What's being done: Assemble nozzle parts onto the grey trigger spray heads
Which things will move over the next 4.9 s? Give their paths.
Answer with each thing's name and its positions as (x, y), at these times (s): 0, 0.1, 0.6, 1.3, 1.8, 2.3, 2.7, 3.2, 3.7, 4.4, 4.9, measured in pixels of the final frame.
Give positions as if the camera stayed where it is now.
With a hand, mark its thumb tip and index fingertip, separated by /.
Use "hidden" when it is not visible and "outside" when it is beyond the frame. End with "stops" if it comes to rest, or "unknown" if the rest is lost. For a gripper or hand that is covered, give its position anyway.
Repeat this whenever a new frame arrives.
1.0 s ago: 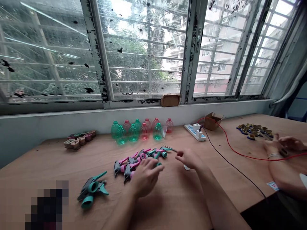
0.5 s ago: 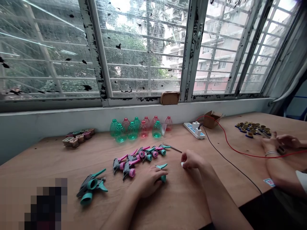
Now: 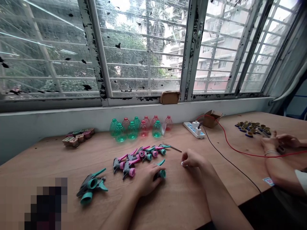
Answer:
grey and teal spray head: (159, 172) (160, 172) (160, 172) (158, 170) (158, 170) (158, 169) (156, 168) stops
small white washer: (183, 164) (183, 164) (183, 163) (184, 162) (184, 162) (179, 159) (160, 166) (156, 168) (157, 168) hidden hidden
left hand: (161, 179)/(166, 170) (161, 179)/(166, 170) (161, 179)/(166, 170) (157, 176)/(164, 167) (157, 176)/(164, 167) (157, 175)/(163, 166) (158, 173)/(162, 165) stops
right hand: (185, 166)/(183, 164) (185, 166)/(184, 164) (186, 167)/(184, 166) (186, 166)/(184, 164) (185, 165)/(184, 163) (177, 160)/(179, 160) (160, 167)/(160, 165) (158, 168)/(157, 167) stops

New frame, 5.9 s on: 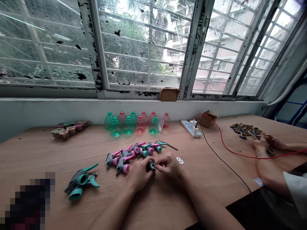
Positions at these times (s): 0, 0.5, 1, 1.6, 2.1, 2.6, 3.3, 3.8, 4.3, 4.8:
grey and teal spray head: (151, 165) (124, 145) (123, 149) (121, 152) stops
grey and teal spray head: (80, 176) (80, 176) (80, 176) (82, 171) (84, 166) (147, 167) (144, 166) (146, 165) (147, 165) (150, 166)
small white washer: (178, 159) (179, 160) (179, 161) (176, 161) (176, 161) (159, 158) (150, 167) (151, 168) (152, 168) (154, 169)
left hand: (152, 170)/(158, 162) (128, 155)/(135, 147) (123, 154)/(128, 147) (108, 155)/(107, 156) (95, 155)/(95, 156) (149, 157)/(151, 157) (145, 157)/(148, 153) (147, 157)/(148, 153) (149, 158)/(151, 153) (150, 157)/(152, 153)
right hand: (156, 167)/(156, 169) (170, 151)/(170, 153) (176, 160)/(178, 158) (178, 163)/(176, 161) (178, 164)/(177, 161) (157, 161)/(159, 159) (150, 168)/(149, 168) (152, 168)/(149, 167) (153, 167)/(154, 170) (153, 175)/(149, 164)

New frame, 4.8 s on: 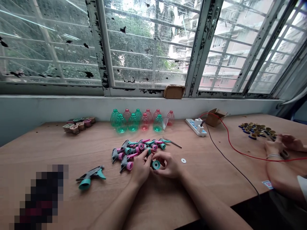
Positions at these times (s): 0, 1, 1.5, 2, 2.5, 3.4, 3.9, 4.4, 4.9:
grey and teal spray head: (153, 162) (131, 143) (130, 147) stops
grey and teal spray head: (90, 176) (90, 176) (90, 176) (99, 175) (102, 176) (167, 168) (167, 171) (164, 164) (164, 163)
small white washer: (184, 160) hidden hidden (176, 162) (176, 161) (173, 157) hidden hidden hidden
left hand: (153, 154)/(155, 150) (131, 149)/(134, 142) (132, 149)/(133, 144) (112, 158)/(110, 160) (106, 167)/(110, 161) (157, 156)/(161, 156) (159, 180)/(171, 176) (161, 171)/(164, 167) (162, 168)/(165, 164)
right hand: (155, 171)/(152, 161) (169, 150)/(170, 148) (178, 165)/(178, 158) (175, 166)/(174, 160) (180, 165)/(178, 163) (173, 161)/(173, 158) (167, 157)/(165, 155) (165, 149)/(166, 146) (163, 151)/(163, 149)

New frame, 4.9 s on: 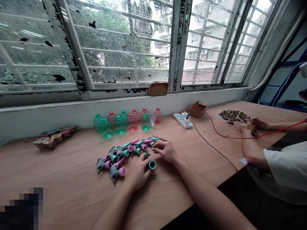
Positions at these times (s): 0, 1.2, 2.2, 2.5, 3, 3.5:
small white washer: hidden (152, 150) (151, 163) stops
right hand: (152, 150)/(152, 149) (152, 150)/(153, 150) (150, 164)/(153, 162) (150, 165)/(150, 163) stops

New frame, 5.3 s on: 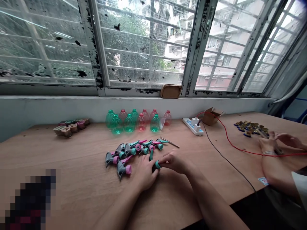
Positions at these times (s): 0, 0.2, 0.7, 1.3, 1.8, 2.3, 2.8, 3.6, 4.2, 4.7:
grey and teal spray head: (155, 164) (155, 165) (157, 162) (152, 145) (151, 152) (151, 150) (150, 149) stops
left hand: (158, 169)/(159, 164) (158, 169)/(160, 163) (159, 168)/(160, 158) (159, 172)/(159, 175) (159, 172)/(160, 174) (157, 168)/(159, 161) (155, 167)/(155, 158) (156, 170)/(158, 163) stops
right hand: (159, 166)/(157, 166) (159, 166)/(157, 166) (160, 167)/(159, 160) (150, 146)/(153, 142) (157, 153)/(159, 153) (157, 154)/(156, 152) (157, 160)/(153, 153) (162, 156)/(161, 157) stops

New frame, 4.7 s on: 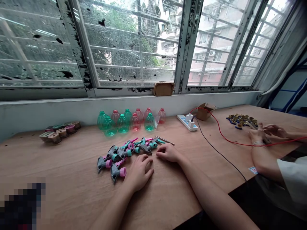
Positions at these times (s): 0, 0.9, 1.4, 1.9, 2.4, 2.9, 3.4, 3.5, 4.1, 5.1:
grey and teal spray head: (122, 152) (122, 152) (122, 152) (122, 152) (122, 152) (122, 152) (122, 152) (122, 152) (124, 151) (151, 165)
metal tweezers: (167, 142) (167, 142) (167, 142) (167, 142) (167, 142) (165, 141) (167, 139) (167, 137) (167, 135) (160, 149)
left hand: (152, 170)/(154, 162) (152, 169)/(154, 162) (152, 169)/(154, 163) (152, 170)/(154, 163) (152, 170)/(153, 163) (152, 170)/(154, 164) (152, 170)/(154, 164) (152, 170)/(154, 163) (126, 157)/(131, 147) (153, 171)/(157, 166)
right hand: (157, 154)/(157, 155) (157, 154)/(157, 155) (157, 154)/(157, 155) (157, 154)/(157, 155) (157, 154)/(157, 155) (165, 144)/(164, 138) (171, 139)/(169, 141) (171, 137)/(169, 139) (166, 136)/(163, 137) (161, 149)/(162, 155)

